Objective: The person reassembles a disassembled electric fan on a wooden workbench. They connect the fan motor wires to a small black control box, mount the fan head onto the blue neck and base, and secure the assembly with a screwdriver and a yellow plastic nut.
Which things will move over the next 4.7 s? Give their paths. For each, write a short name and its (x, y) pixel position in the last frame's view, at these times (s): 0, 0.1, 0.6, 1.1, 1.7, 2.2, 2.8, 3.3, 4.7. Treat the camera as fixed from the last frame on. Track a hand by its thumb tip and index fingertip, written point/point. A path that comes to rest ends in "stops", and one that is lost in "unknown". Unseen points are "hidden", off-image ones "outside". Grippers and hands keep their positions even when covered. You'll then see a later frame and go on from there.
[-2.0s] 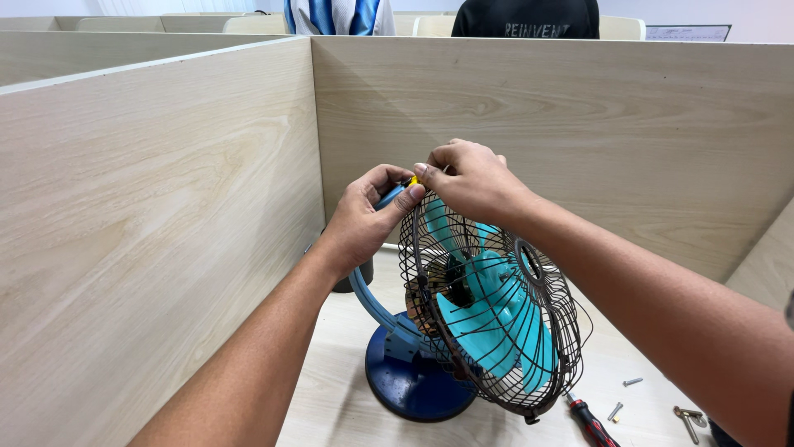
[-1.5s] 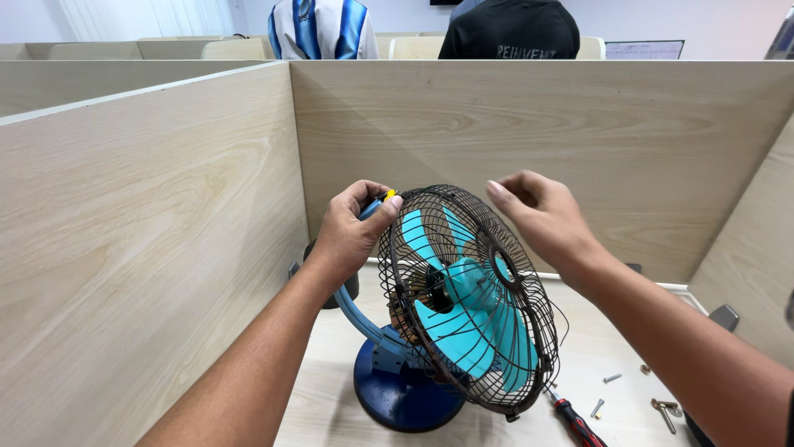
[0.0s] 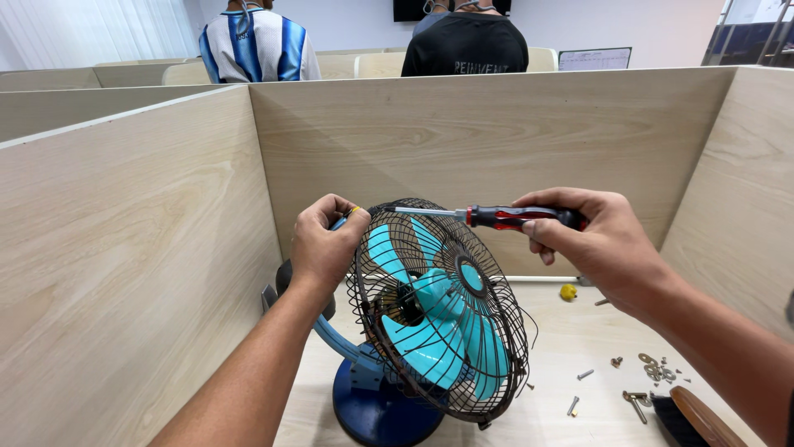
red and black screwdriver: (490, 217) (476, 214) (465, 203) (459, 180) (454, 180) stops
right hand: (530, 228)/(519, 208) (515, 224)/(503, 205) (505, 219)/(495, 191) (504, 174)/(499, 151) (505, 143)/(512, 147) (506, 132)/(514, 131) (498, 143)/(531, 126) (510, 143)/(536, 138) (512, 141)/(535, 130)

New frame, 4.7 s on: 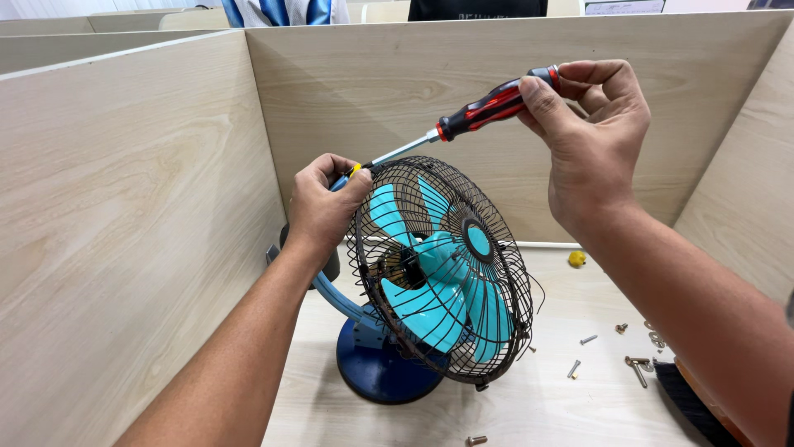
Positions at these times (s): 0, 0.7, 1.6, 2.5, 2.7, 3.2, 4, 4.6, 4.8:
right hand: (535, 85)/(562, 72) (546, 96)/(561, 88) (539, 78)/(562, 81) (519, 76)/(558, 63) (509, 85)/(532, 62) (507, 93)/(526, 124) (521, 86)/(531, 59) (513, 82)/(524, 98) (523, 78)/(518, 88)

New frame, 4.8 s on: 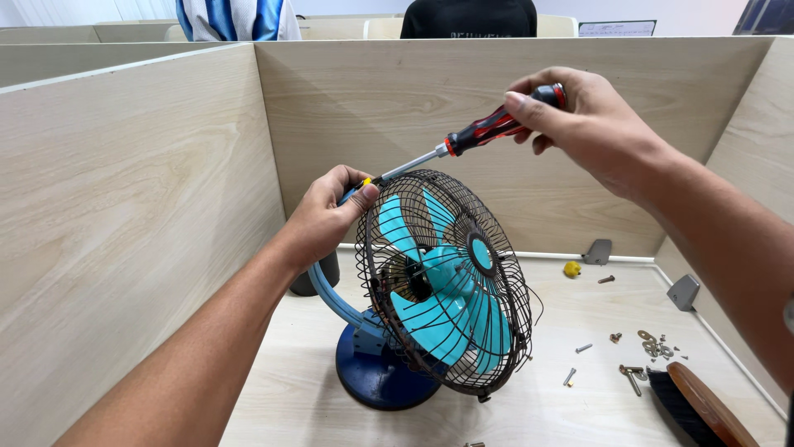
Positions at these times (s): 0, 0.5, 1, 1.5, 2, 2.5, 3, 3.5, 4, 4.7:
red and black screwdriver: (471, 137) (470, 144) (472, 143) (467, 136) (473, 151) (482, 139) (477, 151) (478, 148) (485, 159) (472, 149)
left hand: (378, 185)/(376, 188) (375, 185)/(373, 190) (377, 189)/(375, 190) (371, 189)/(352, 219) (386, 197)/(360, 228) (387, 191)/(363, 224) (390, 201)/(363, 230) (390, 196)/(367, 226) (390, 204)/(368, 229) (387, 197)/(365, 228)
right hand: (520, 96)/(515, 105) (510, 107)/(510, 110) (503, 129)/(513, 118) (503, 139)/(484, 119) (502, 146)/(503, 144) (516, 147)/(515, 124) (506, 149)/(501, 141) (517, 152)/(508, 128) (510, 150)/(519, 159) (514, 156)/(494, 138)

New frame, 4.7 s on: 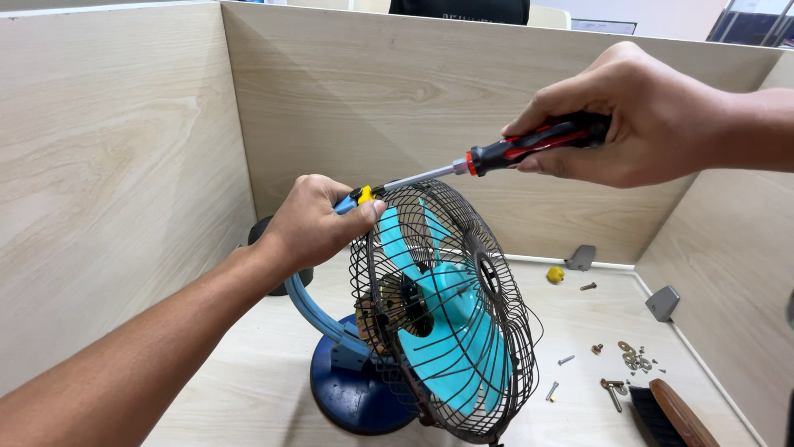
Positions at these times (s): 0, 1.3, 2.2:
red and black screwdriver: (491, 156) (506, 164) (624, 298)
left hand: (383, 204)/(354, 239) (384, 212)/(353, 245) (295, 265)/(274, 251)
right hand: (543, 170)/(518, 145) (534, 160)/(546, 172) (638, 302)/(623, 334)

